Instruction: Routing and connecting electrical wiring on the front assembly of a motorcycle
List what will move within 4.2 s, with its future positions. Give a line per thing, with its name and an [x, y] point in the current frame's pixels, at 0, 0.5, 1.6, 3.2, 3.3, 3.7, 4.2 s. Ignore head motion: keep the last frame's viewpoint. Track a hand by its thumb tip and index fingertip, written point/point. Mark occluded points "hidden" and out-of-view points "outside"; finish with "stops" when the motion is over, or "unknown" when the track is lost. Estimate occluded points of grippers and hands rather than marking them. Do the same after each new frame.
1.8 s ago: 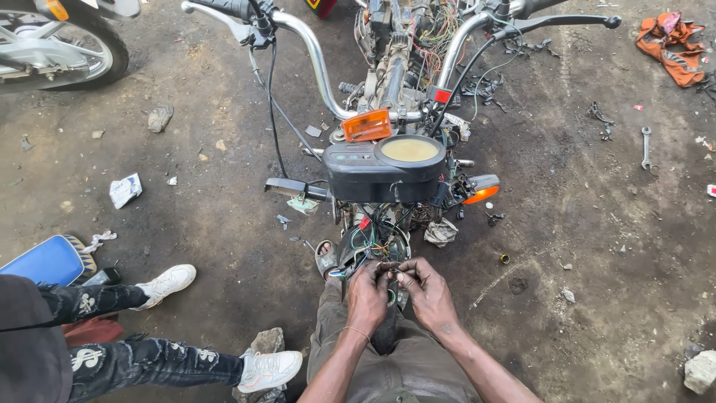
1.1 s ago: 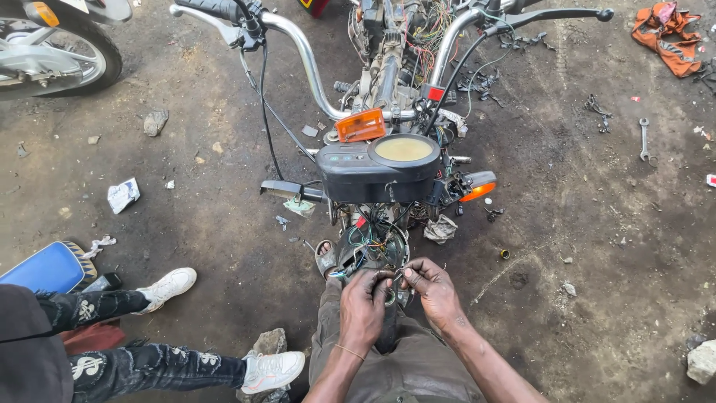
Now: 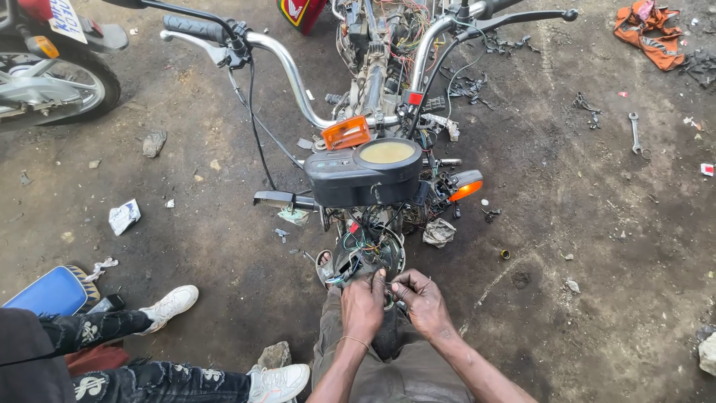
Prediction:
thin green wire: [389, 285] [395, 266] [388, 270] hidden hidden [396, 265] [382, 248]
left hand: [381, 270]/[380, 300] [388, 272]/[379, 273] [383, 271]/[387, 266] unknown
right hand: [393, 286]/[393, 289] [402, 267]/[402, 267] [393, 274]/[396, 279] unknown

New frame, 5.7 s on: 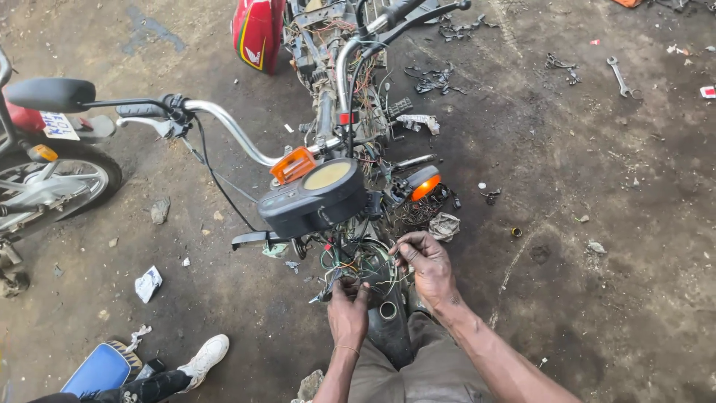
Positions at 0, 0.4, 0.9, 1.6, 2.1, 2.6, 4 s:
thin green wire: [383, 249] [427, 245] [416, 233] [406, 222] [394, 209] [398, 219] [436, 243]
black headlight housing with wires: [358, 269] [378, 272] [404, 268] [404, 258] [390, 258] stops
left hand: [364, 284]/[355, 284] [367, 284]/[364, 288] [382, 285]/[376, 286] [382, 275]/[376, 276] [373, 267]/[364, 270] [369, 268]/[356, 268] [364, 274]/[353, 276]
right hand: [401, 249]/[401, 244] [456, 230]/[458, 227] [458, 200]/[460, 198] [418, 192]/[422, 190] [398, 177]/[397, 174] [395, 187]/[394, 186] [447, 226]/[448, 227]

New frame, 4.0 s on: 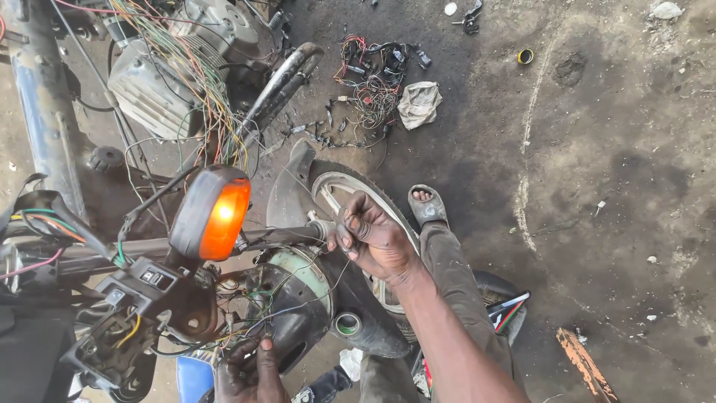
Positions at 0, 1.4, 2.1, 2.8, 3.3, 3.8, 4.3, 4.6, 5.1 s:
thin green wire: [336, 269] [337, 237] [350, 251] [345, 263] [339, 260] [349, 260] [345, 260] [330, 260] [285, 239]
black headlight housing with wires: [285, 302] [263, 344] stops
left hand: [266, 342]/[256, 347] [295, 197]/[290, 187] [282, 217]/[275, 210] [298, 245]/[288, 225] [302, 239]/[290, 233] [312, 236]/[308, 219] [311, 261]/[316, 240] [301, 274]/[307, 246] [304, 277]/[306, 255]
right hand: [347, 221]/[352, 218] [361, 206]/[363, 205] [377, 181]/[378, 180] [366, 188]/[369, 184] [360, 200]/[363, 196] [353, 206]/[355, 203] [344, 202]/[347, 199] [333, 200]/[336, 198] [286, 229]/[278, 219]

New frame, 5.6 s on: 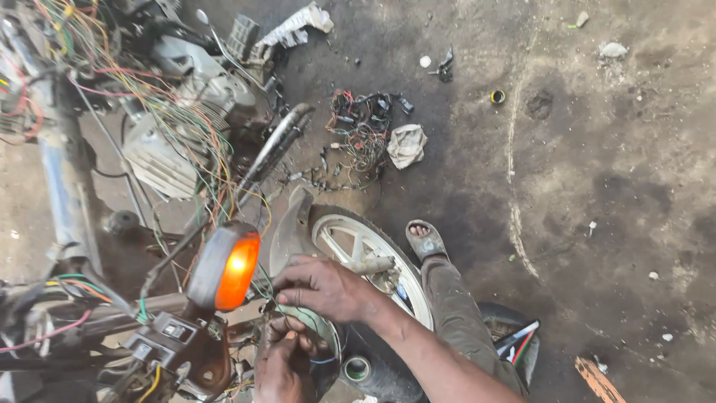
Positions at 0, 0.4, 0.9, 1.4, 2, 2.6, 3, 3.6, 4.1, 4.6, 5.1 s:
thin green wire: [285, 308] [293, 313] [306, 313] [310, 322] [311, 348] [315, 348] [305, 387] [301, 375] [293, 378] [316, 338] [298, 352]
left hand: [298, 338]/[297, 328] [281, 320]/[297, 315] [293, 291]/[308, 293] [299, 289]/[307, 296] [281, 289]/[293, 291] [302, 303]/[295, 294] [293, 311]/[287, 301] [304, 314]/[301, 293] [305, 306]/[294, 294] [296, 318]/[294, 300] [289, 321]/[292, 301]
right hand: [279, 296]/[274, 292] [295, 300]/[307, 311] [308, 311]/[324, 321] [316, 327]/[324, 336] [373, 384]/[378, 394] [321, 315]/[322, 310] [305, 332]/[306, 323] [298, 331]/[297, 313] [271, 365]/[282, 346] [322, 306]/[324, 312] [290, 345]/[284, 337]

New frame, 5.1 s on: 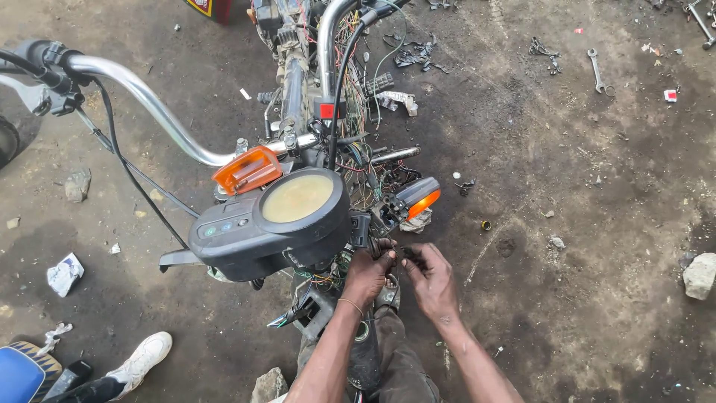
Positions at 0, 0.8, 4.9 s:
thin green wire: [394, 272] [391, 267] [351, 291]
left hand: [393, 253]/[397, 244] [395, 252]/[398, 245] [394, 257]/[383, 250]
right hand: [406, 261]/[404, 255] [402, 259]/[405, 262] outside/[520, 394]

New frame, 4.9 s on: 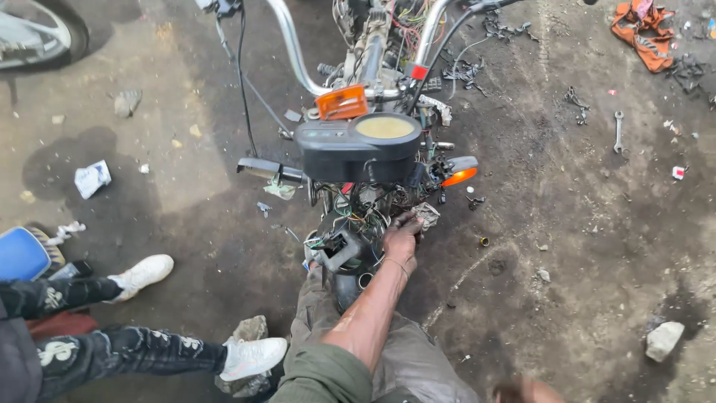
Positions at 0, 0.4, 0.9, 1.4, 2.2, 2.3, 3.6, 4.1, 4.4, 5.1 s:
thin green wire: [378, 241] [391, 240] [391, 232] hidden hidden hidden hidden hidden hidden hidden
thin brown wire: hidden hidden hidden hidden [437, 222] [446, 223] [423, 232] [422, 231] [438, 232] [400, 213]
left hand: [423, 220]/[414, 214] [431, 215]/[427, 216] [429, 222]/[428, 215] [423, 215]/[423, 219] [416, 213]/[415, 214] [416, 214]/[416, 214] [414, 211]/[411, 214] [401, 205]/[400, 210] stops
right hand: [504, 373]/[497, 361] [429, 216]/[430, 211] [430, 217]/[431, 219] [430, 216]/[424, 221] [438, 232]/[440, 231] [445, 233]/[446, 233] [431, 253]/[432, 251] [431, 255]/[433, 254] [466, 252]/[467, 248] [399, 201]/[400, 200]

